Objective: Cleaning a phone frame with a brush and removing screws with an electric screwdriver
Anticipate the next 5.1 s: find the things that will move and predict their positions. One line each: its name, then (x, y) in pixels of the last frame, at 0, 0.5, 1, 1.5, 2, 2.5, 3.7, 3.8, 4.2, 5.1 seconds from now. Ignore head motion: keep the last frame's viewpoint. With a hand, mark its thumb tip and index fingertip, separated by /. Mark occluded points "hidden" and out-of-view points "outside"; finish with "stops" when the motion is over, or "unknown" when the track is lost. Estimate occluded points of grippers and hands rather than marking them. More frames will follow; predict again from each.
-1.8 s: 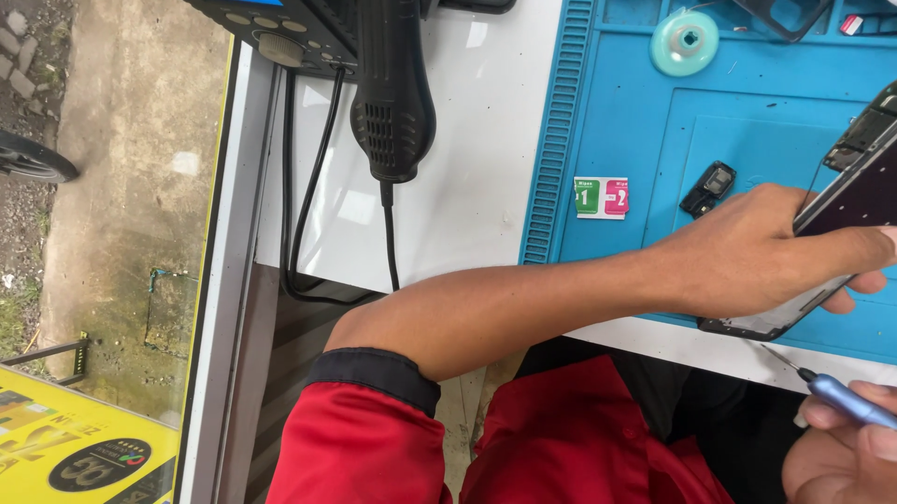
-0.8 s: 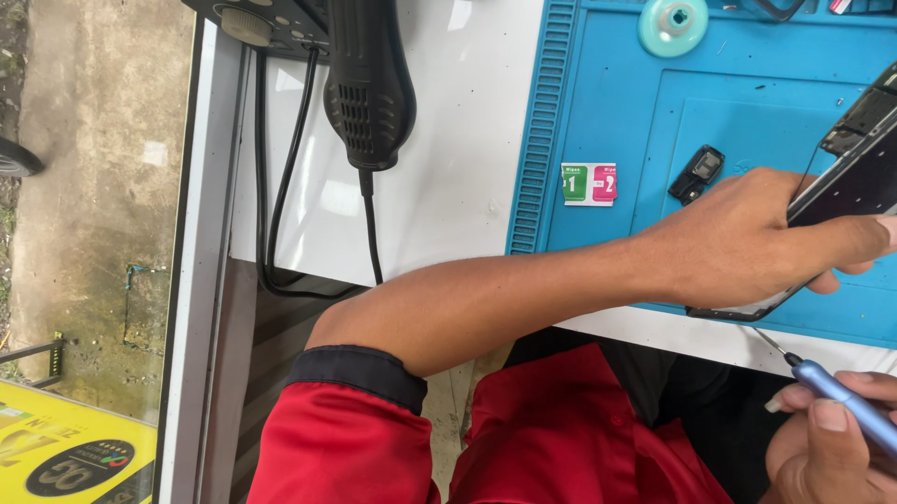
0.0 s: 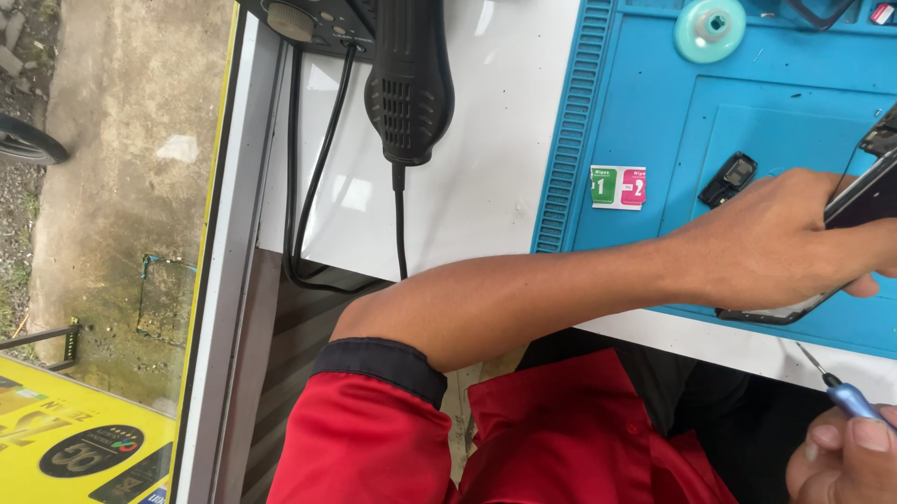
black and silver phone frame: (858, 206) (878, 204) (895, 186) outside outside outside outside outside outside outside
blue pen-shaped electric screwdriver: (869, 413) outside outside outside outside outside outside outside outside outside
left hand: outside/(851, 273) outside/(871, 268) outside outside outside outside outside outside outside outside
right hand: (879, 408)/(881, 423) (860, 432)/outside (877, 441)/outside outside (894, 439)/outside (869, 424)/(896, 433) (866, 437)/(896, 451) (860, 437)/(892, 448) (863, 439)/(891, 451) (861, 431)/(885, 442)

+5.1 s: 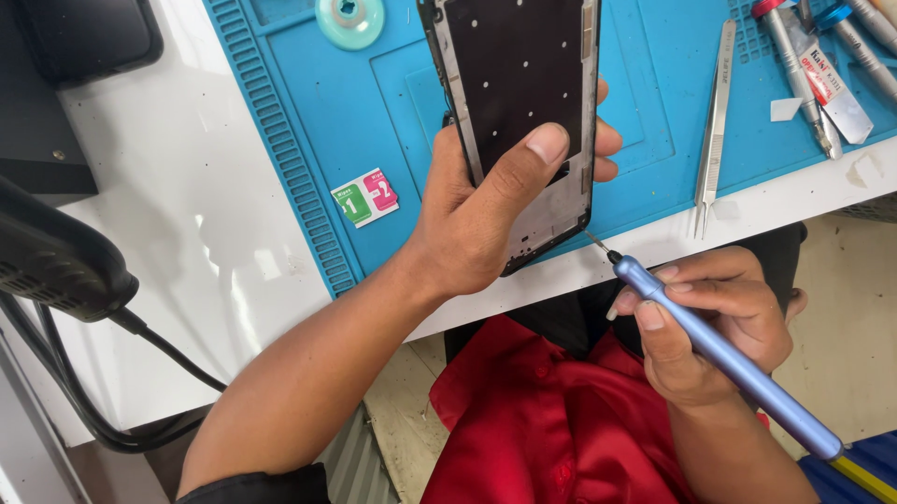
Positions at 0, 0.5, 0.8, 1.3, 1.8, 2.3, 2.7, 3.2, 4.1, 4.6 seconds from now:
black and silver phone frame: (523, 105) (522, 108) (527, 109) (535, 113) stops
blue pen-shaped electric screwdriver: (722, 351) (724, 354) (721, 352) (715, 355) (713, 355) (727, 352) (721, 352) (707, 359) (711, 356) (701, 363)
left hand: (551, 135)/(594, 93) (552, 133)/(595, 98) (555, 139)/(597, 99) (561, 146)/(600, 99) (560, 145)/(599, 111) (561, 146)/(598, 100) (563, 146)/(600, 103) (562, 146)/(602, 109) (562, 148)/(598, 97) (563, 149)/(602, 105)
right hand: (650, 303)/(672, 300) (649, 305)/(676, 300) (646, 304)/(672, 297) (641, 307)/(667, 302) (637, 306)/(662, 299) (649, 299)/(675, 296) (644, 304)/(669, 297) (626, 309)/(647, 301) (634, 305)/(656, 302) (621, 314)/(643, 306)

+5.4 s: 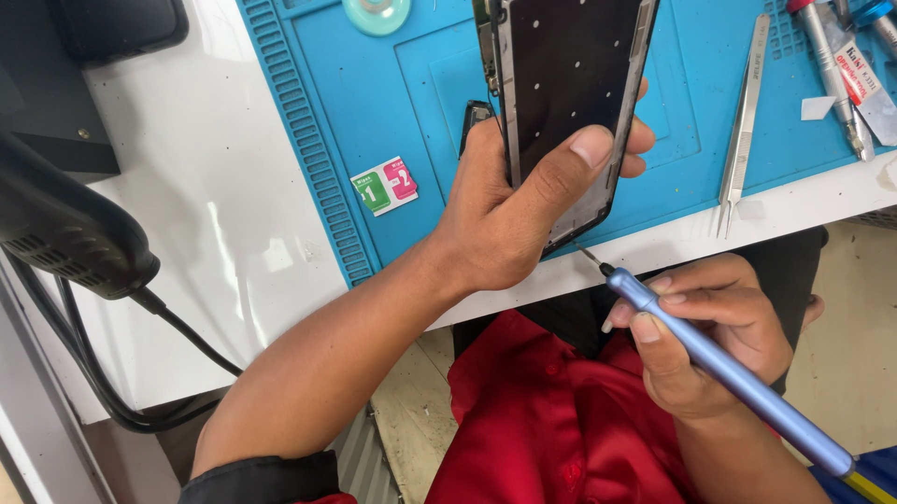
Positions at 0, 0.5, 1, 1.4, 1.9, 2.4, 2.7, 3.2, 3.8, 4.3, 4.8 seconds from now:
black and silver phone frame: (568, 105) (563, 105) (564, 101) (567, 102) (565, 104) (565, 102) (564, 103) (569, 100) (550, 101) (542, 97) (532, 94)
blue pen-shaped electric screwdriver: (725, 367) (707, 366) (725, 364) (720, 363) (724, 366) (722, 367) (720, 366) (714, 367) (710, 366) (698, 368) (703, 361)
left hand: (598, 139)/(635, 98) (592, 137)/(632, 95) (593, 136)/(630, 85) (594, 135)/(632, 89) (594, 136)/(630, 85) (593, 137)/(630, 84) (591, 136)/(631, 85) (594, 135)/(630, 89) (580, 131)/(623, 78) (577, 125)/(619, 81) (564, 112)/(607, 68)
right hand: (646, 316)/(669, 310) (625, 317)/(645, 309) (647, 313)/(669, 307) (641, 312)/(662, 306) (647, 314)/(670, 311) (643, 316)/(667, 314) (645, 314)/(668, 312) (639, 313)/(658, 309) (635, 317)/(657, 312) (625, 319)/(647, 314) (633, 314)/(655, 309)

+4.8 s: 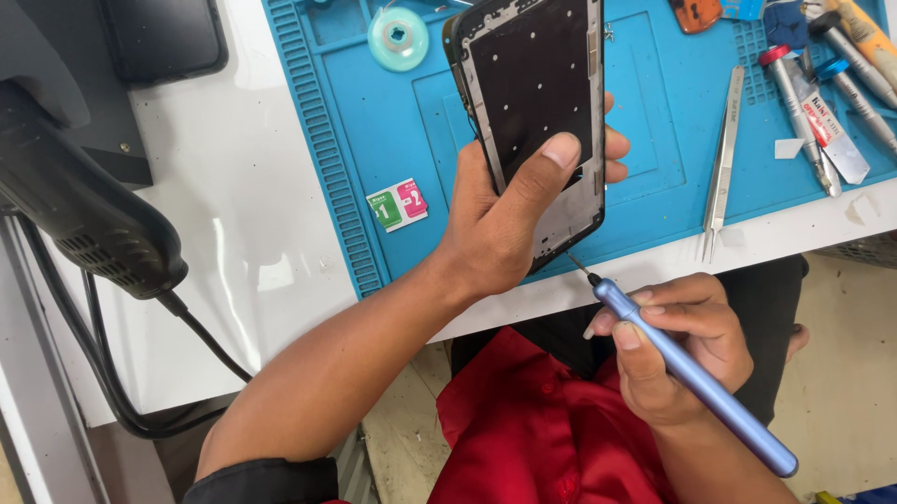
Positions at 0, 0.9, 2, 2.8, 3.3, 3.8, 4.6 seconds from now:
black and silver phone frame: (537, 126) (524, 121) (524, 120) (523, 120) (524, 108) (514, 104) (486, 104)
blue pen-shaped electric screwdriver: (691, 372) (696, 366) (694, 362) (693, 363) (696, 364) (665, 368) (644, 364)
left hand: (566, 143)/(602, 107) (556, 139)/(593, 98) (555, 139)/(593, 96) (555, 137)/(593, 97) (566, 134)/(590, 90) (552, 125)/(582, 85) (508, 107)/(547, 64)
right hand: (626, 328)/(646, 324) (639, 321)/(661, 315) (632, 317)/(655, 312) (631, 317)/(653, 314) (631, 320)/(649, 313) (607, 327)/(626, 319) (589, 326)/(609, 319)

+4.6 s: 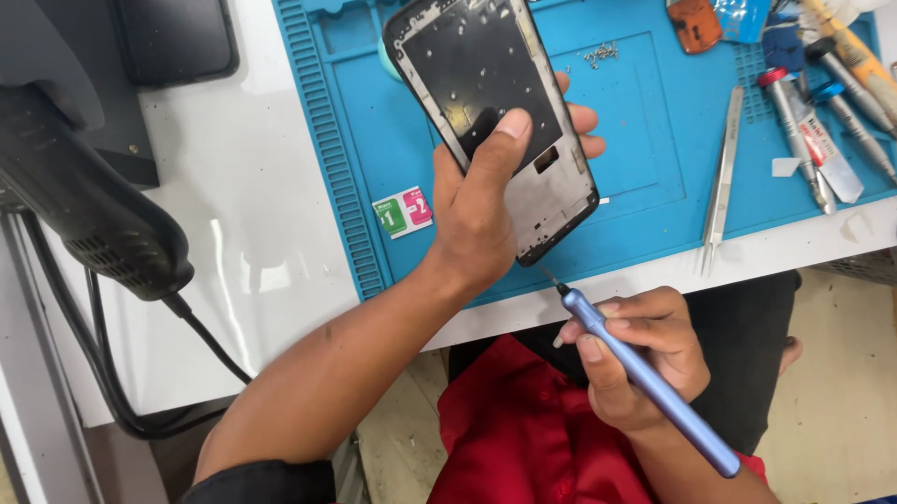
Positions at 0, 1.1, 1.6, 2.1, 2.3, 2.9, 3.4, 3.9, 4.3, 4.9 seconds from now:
black and silver phone frame: (498, 119) (496, 119) (494, 114) (494, 114) (496, 112) (490, 115) (482, 120) (469, 115) stops
blue pen-shaped electric screwdriver: (646, 378) (648, 376) (634, 384) (635, 382) (645, 378) (669, 369) (637, 376) (619, 381) (637, 384) (640, 381)
left hand: (521, 124)/(558, 81) (526, 128)/(563, 84) (519, 128)/(558, 84) (518, 123)/(554, 82) (518, 122)/(553, 80) (520, 130)/(556, 79) (504, 127)/(544, 74) (483, 122)/(524, 67) (492, 134)/(529, 66) (488, 144)/(534, 67)
right hand: (592, 338)/(612, 332) (596, 336)/(615, 329) (580, 348)/(600, 339) (579, 343)/(596, 334) (587, 338)/(604, 328) (612, 329)/(631, 319) (583, 341)/(600, 328) (572, 342)/(592, 331) (587, 342)/(605, 334) (588, 343)/(605, 333)

